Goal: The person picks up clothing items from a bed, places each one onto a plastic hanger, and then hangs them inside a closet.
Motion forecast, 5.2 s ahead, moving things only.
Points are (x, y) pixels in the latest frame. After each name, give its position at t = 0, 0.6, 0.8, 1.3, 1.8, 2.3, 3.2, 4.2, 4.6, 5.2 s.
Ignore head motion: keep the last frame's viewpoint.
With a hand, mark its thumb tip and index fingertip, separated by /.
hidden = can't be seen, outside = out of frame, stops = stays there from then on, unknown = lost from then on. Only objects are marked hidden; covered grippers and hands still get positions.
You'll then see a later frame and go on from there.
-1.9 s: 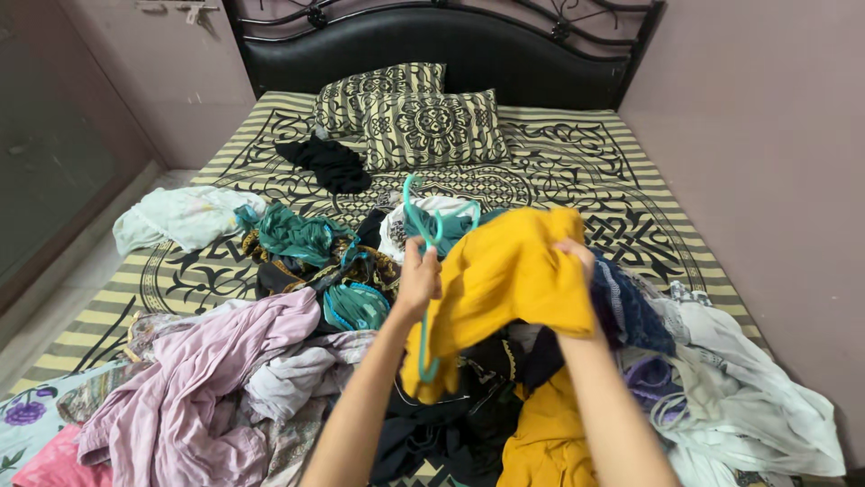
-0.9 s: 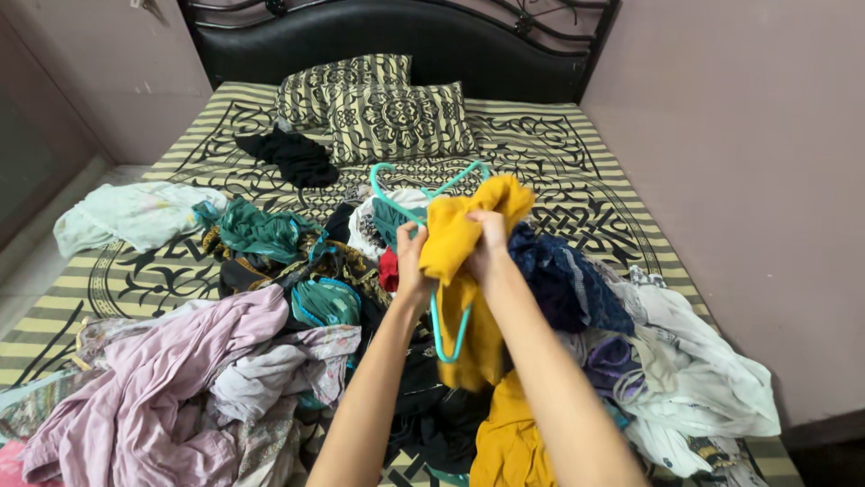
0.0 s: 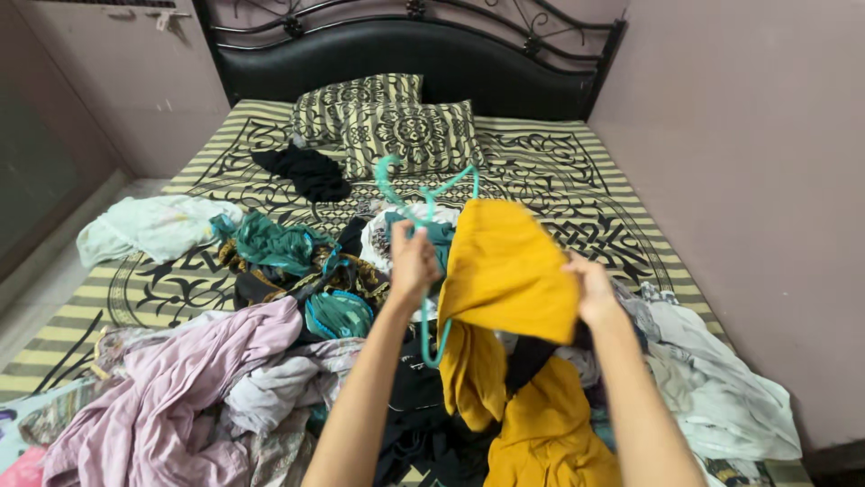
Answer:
teal plastic hanger: (432, 243) (482, 231) (483, 219) (556, 224) (539, 238) (609, 249) (596, 303) stops
folded mustard yellow pants: (497, 284) (466, 316) (478, 296) (495, 304) (510, 300) (539, 300) (528, 384) stops
mustard yellow blouse: (547, 433) (547, 433) (547, 433) (547, 433) (547, 433) (547, 433) (583, 430) (710, 207) (484, 103) (472, 235)
left hand: (419, 230)/(416, 227) (417, 241)/(398, 228) (448, 255)/(409, 241) (469, 220)/(448, 233) (476, 289)/(448, 262) (497, 342)/(486, 313) (549, 461)/(537, 450) (640, 70)/(658, 47) outside (316, 107)/(300, 110)
right hand: (565, 258)/(551, 243) (495, 258)/(485, 261) (512, 247)/(501, 253) (550, 250)/(546, 246) (525, 266)/(520, 267) (597, 284)/(610, 267) (576, 442)/(576, 444) (738, 147)/(822, 29) (602, 118)/(617, 95) (593, 101)/(605, 97)

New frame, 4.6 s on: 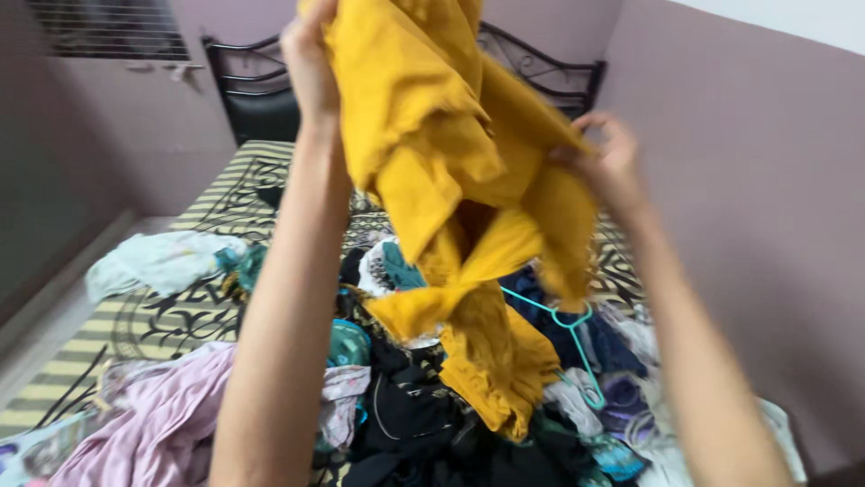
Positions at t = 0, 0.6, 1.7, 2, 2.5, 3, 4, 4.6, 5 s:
mustard yellow blouse: (453, 149) (455, 256) (453, 319) (461, 329) (455, 357) (491, 344) (486, 361) (474, 366) (450, 362)
left hand: outside (317, 152)/(303, 156) (467, 254)/(463, 262) (465, 253)/(468, 264) (507, 300)/(503, 296) (483, 286)/(464, 242) (440, 287)/(440, 282) (455, 274)/(456, 270) (419, 265)/(432, 251)
right hand: (564, 157)/(576, 137) (558, 142)/(570, 138) (506, 245)/(496, 223) (485, 268)/(483, 263) (450, 314)/(447, 307) (457, 270)/(459, 243) (492, 293)/(479, 278) (474, 327)/(483, 316) (469, 325)/(475, 301)

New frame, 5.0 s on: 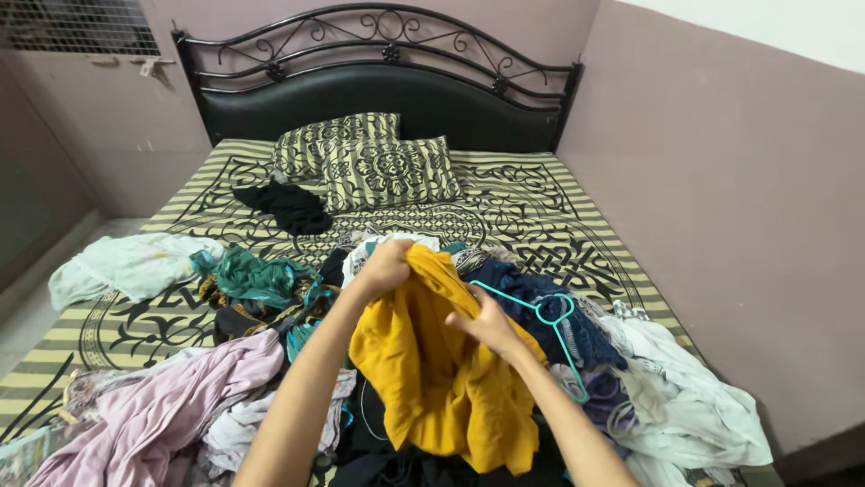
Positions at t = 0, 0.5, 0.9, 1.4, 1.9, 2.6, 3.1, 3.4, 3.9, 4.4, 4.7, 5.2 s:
mustard yellow blouse: (439, 358) (388, 181) (354, 285) (361, 358) (364, 363) (374, 353) (409, 343) (430, 346) (486, 337) (522, 338) (575, 220) (588, 245)
left hand: (405, 264)/(417, 249) (303, 42)/(301, 25) (321, 227)/(322, 222) (323, 327)/(316, 309) (335, 317)/(332, 306) (359, 281)/(355, 264) (407, 327)/(417, 317) (434, 283)/(429, 275) (475, 292)/(472, 283) (517, 274)/(516, 264) (587, 137)/(591, 133) (538, 277)/(540, 277)
right hand: (456, 322)/(462, 298) (486, 52)/(482, 21) (432, 228)/(417, 216) (387, 304)/(376, 289) (395, 327)/(400, 307) (389, 308)/(382, 291) (456, 282)/(453, 258) (459, 329)/(447, 312) (549, 313)/(535, 298) (583, 305)/(566, 277) (650, 184)/(662, 169) (590, 309)/(587, 305)

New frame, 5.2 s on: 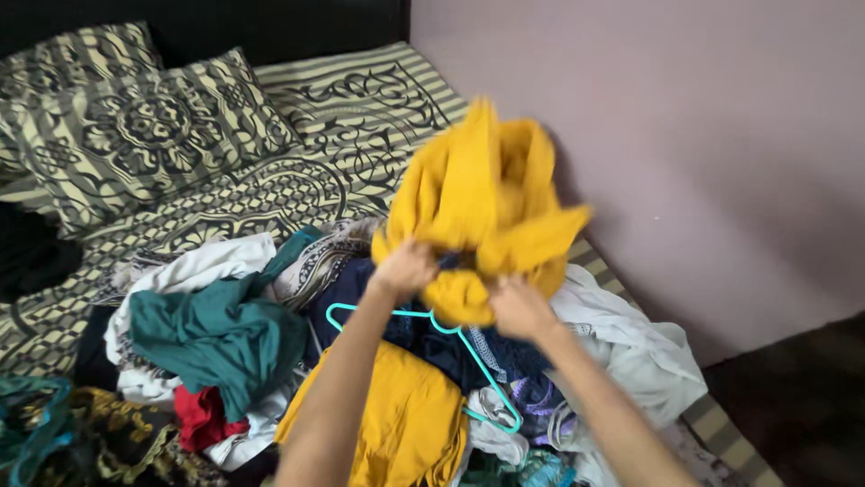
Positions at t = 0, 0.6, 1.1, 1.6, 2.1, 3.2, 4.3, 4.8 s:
teal plastic hanger: (441, 330) (441, 330) (458, 318) (478, 338) outside outside outside outside
folded mustard yellow pants: (389, 413) (389, 413) (389, 413) (400, 436) outside outside outside hidden
mustard yellow blouse: (480, 210) (458, 270) (447, 272) (430, 302) (421, 473) outside outside outside
left hand: (421, 277)/(423, 275) (405, 336)/(406, 313) (375, 316)/(389, 289) (320, 280)/(325, 251) (145, 352)/(23, 285) (81, 477)/(79, 429) outside outside/(199, 479)
right hand: (503, 310)/(497, 301) (481, 305)/(478, 303) (461, 260)/(462, 277) (423, 225)/(460, 257) (457, 196)/(590, 299) (438, 277)/(576, 350) outside/(151, 480) outside

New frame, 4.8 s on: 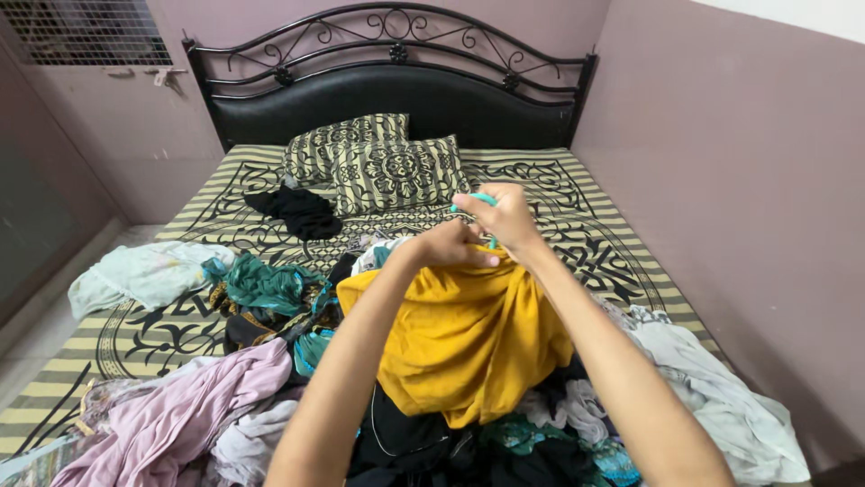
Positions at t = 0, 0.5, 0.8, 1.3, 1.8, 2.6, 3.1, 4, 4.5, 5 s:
teal plastic hanger: (487, 260) (439, 233) (385, 203) (396, 215) (369, 178) (393, 189) (418, 178) (428, 193) (438, 222) (466, 223)
mustard yellow blouse: (459, 331) (438, 314) (447, 296) (436, 316) (417, 278) (428, 283) (446, 284) (432, 308) (446, 322) (451, 314)
left hand: (496, 264)/(478, 254) (448, 252)/(436, 236) (398, 215)/(383, 206) (417, 208)/(405, 208) (376, 153)/(361, 164) (408, 164)/(397, 178) (448, 150)/(431, 169) (460, 179)/(454, 170) (424, 218)/(448, 209) (410, 240)/(403, 228)
right hand: (457, 197)/(474, 214) (509, 245)/(500, 227) (609, 315)/(604, 308) (511, 238)/(509, 236) (508, 329)/(505, 325) (489, 345)/(503, 340) (528, 214)/(546, 201) (434, 199)/(440, 165) (427, 215)/(427, 201) (460, 207)/(465, 205)

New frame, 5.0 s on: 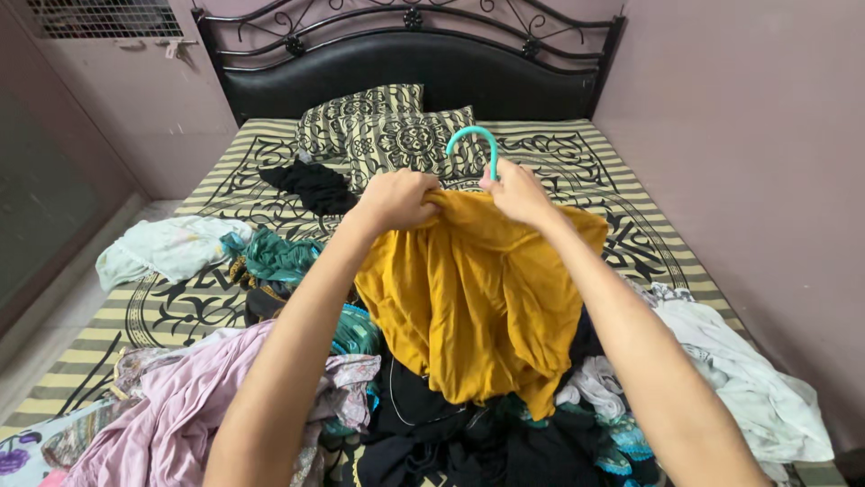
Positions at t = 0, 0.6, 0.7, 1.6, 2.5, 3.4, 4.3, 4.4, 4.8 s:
teal plastic hanger: (489, 198) (490, 214) (488, 220) (546, 175) (537, 164) (432, 92) (432, 46) (427, 43) outside
mustard yellow blouse: (473, 291) (471, 310) (471, 311) (497, 279) (488, 290) (438, 240) (451, 230) (449, 229) (377, 141)
left hand: (432, 215)/(425, 202) (452, 239)/(432, 213) (455, 225)/(433, 212) (386, 187)/(385, 191) (451, 192)/(434, 156) (338, 95)/(308, 117) (367, 152)/(354, 159) (400, 207)/(393, 208) (302, 113)/(322, 77)
right hand: (484, 180)/(488, 178) (482, 201)/(488, 199) (484, 210)/(487, 205) (560, 149)/(564, 149) (556, 126)/(556, 132) (632, 73)/(631, 72) (508, 54)/(533, 49) (501, 49)/(526, 44) outside

